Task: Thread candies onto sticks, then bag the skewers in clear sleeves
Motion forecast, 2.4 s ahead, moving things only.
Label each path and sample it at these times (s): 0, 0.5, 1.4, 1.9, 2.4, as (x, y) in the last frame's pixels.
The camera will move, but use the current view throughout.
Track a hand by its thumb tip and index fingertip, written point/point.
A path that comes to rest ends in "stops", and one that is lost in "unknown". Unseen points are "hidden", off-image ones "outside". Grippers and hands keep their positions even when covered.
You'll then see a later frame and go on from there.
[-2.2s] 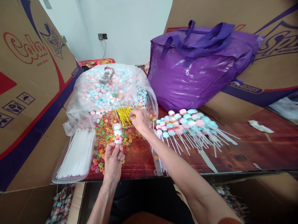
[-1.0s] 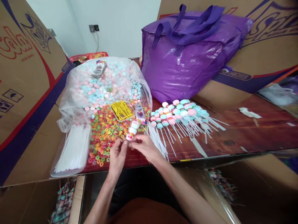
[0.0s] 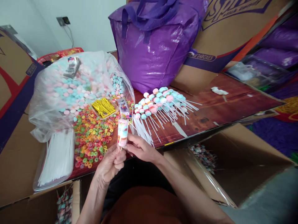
marshmallow skewer in clear sleeve: (122, 133) (119, 131) (121, 128) (131, 127) (174, 156)
gold twist tie: (124, 149) (121, 147) (125, 142) hidden hidden
left hand: (122, 147)/(121, 148) (120, 148)/(122, 149) (122, 140)/(121, 144) (132, 143)/(129, 143) (171, 155)/(171, 158)
right hand: (124, 145)/(122, 149) (123, 144)/(123, 148) (129, 141)/(126, 143) (134, 144)/(130, 147) (188, 160)/(181, 162)

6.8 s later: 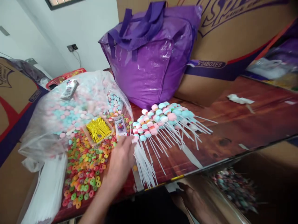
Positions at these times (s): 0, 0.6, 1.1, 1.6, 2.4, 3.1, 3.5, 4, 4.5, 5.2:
clear printed sleeve: (120, 126) (122, 141) (117, 156) (117, 162) (114, 165) (108, 156) (106, 153) (105, 157) (105, 158) (107, 158)
pink and white marshmallow skewer: hidden hidden hidden hidden (146, 131) (150, 133) (134, 167) (127, 177) (129, 171) (128, 175)
left hand: (134, 147)/(140, 143) (126, 144)/(130, 142) (119, 161)/(122, 161) (119, 165)/(119, 167) (114, 161)/(113, 161) (104, 152)/(107, 153) (101, 150)/(105, 151) (101, 153)/(107, 153) (99, 154)/(106, 155) (101, 152)/(108, 153)
right hand: (176, 185)/(173, 185) (138, 168)/(136, 161) (126, 162)/(128, 167) (131, 159)/(133, 170) (133, 157)/(139, 170) (157, 143)/(154, 143) (153, 180)/(149, 183) (153, 185)/(146, 186) (148, 181)/(145, 185) (149, 190)/(143, 190)

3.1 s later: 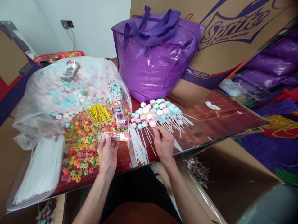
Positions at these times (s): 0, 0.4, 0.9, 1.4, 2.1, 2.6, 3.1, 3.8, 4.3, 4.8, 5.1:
clear printed sleeve: (114, 136) (111, 135) (111, 137) (111, 138) (113, 138) (114, 138) (114, 140) (116, 140) (120, 140) (115, 141) (115, 140)
pink and white marshmallow skewer: (151, 120) (140, 143) (133, 151) (132, 148) (133, 150) (131, 149) (129, 149) (128, 150) (124, 145) (121, 146) (119, 144)
left hand: (110, 133)/(110, 135) (105, 132)/(108, 133) (107, 133)/(110, 135) (106, 134)/(108, 137) (106, 133)/(111, 136) (110, 136)/(116, 137) (118, 139)/(115, 139) (120, 138)/(123, 140) (126, 141)/(128, 144) (120, 139)/(123, 141) (121, 139)/(123, 142)
right hand: (155, 129)/(152, 130) (152, 155)/(149, 157) (151, 159)/(146, 159) (146, 157)/(143, 161) (147, 163)/(143, 163) (144, 160)/(140, 164) (141, 163)/(137, 166) (140, 161)/(136, 164) (134, 157)/(130, 157) (136, 162)/(135, 170) (132, 160)/(130, 166)

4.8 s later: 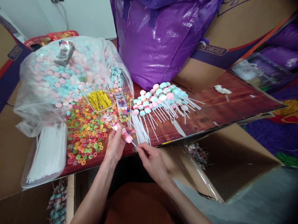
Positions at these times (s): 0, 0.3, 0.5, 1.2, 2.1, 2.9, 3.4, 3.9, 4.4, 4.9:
clear printed sleeve: (117, 126) (117, 126) (117, 128) (119, 127) (78, 127) (95, 119) (115, 119) (114, 122) (122, 124) (117, 121)
pink and white marshmallow skewer: (123, 132) (121, 130) (122, 131) (119, 127) (79, 127) (95, 120) (115, 120) (114, 123) (122, 124) (117, 122)
gold twist tie: hidden hidden hidden hidden hidden (105, 111) (112, 132) (114, 136) (118, 135) (118, 134)
left hand: (122, 124)/(125, 127) (123, 125)/(126, 128) (120, 124)/(123, 127) (127, 128)/(130, 131) (91, 136)/(95, 135) (97, 129)/(99, 130) (112, 133)/(111, 134) (112, 135)/(112, 138) (119, 135)/(118, 134) (118, 134)/(118, 134)
right hand: (139, 147)/(138, 154) (135, 145)/(133, 150) (135, 145)/(135, 152) (130, 143)/(131, 151) (107, 125)/(109, 132) (108, 109)/(108, 113) (112, 130)/(117, 135) (116, 134)/(116, 137) (120, 134)/(120, 136) (121, 136)/(117, 138)

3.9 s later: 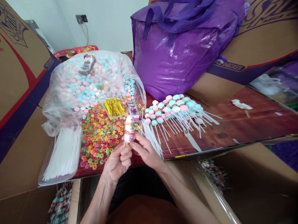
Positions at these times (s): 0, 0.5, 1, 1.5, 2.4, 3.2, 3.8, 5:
clear printed sleeve: (129, 129) (135, 131) (132, 129) (143, 141) hidden hidden hidden hidden
pink and white marshmallow skewer: (129, 130) (135, 132) (132, 130) (143, 143) hidden hidden hidden hidden
clear printed sleeve: hidden hidden hidden (138, 110) (143, 107) (143, 139) (139, 137) (135, 132)
left hand: (127, 143)/(126, 145) (133, 143)/(131, 142) (133, 142)/(131, 142) (138, 145)/(141, 153) (143, 117)/(145, 118) (139, 137)/(137, 138) (136, 136)/(131, 136) (124, 128)/(123, 132)
right hand: (130, 141)/(130, 145) (133, 141)/(133, 144) (135, 144)/(130, 146) (150, 148)/(146, 152) (192, 150)/(186, 148) (144, 139)/(143, 144) (147, 137)/(145, 142) (172, 115)/(170, 115)

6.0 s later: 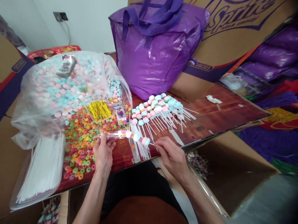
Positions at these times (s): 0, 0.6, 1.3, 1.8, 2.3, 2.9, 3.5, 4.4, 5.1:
clear printed sleeve: (112, 135) (111, 136) (112, 136) (111, 135) (112, 134) (111, 133) (115, 134) (111, 139) (76, 134)
blue and white marshmallow skewer: (137, 138) (130, 142) (129, 144) (125, 144) (126, 144) (124, 144) (122, 140) (110, 138) (77, 135)
left hand: (105, 131)/(107, 135) (108, 132)/(109, 135) (109, 132)/(112, 133) (118, 135)/(118, 134) (120, 135)/(119, 134) (117, 134)/(117, 134) (121, 135)/(121, 135) (117, 140)/(120, 139) (87, 144)/(90, 140)
right hand: (158, 145)/(154, 148) (147, 147)/(147, 153) (147, 146)/(149, 155) (140, 152)/(139, 155) (141, 151)/(139, 156) (139, 152)/(138, 158) (135, 149)/(132, 153) (127, 150)/(130, 160) (104, 127)/(105, 133)

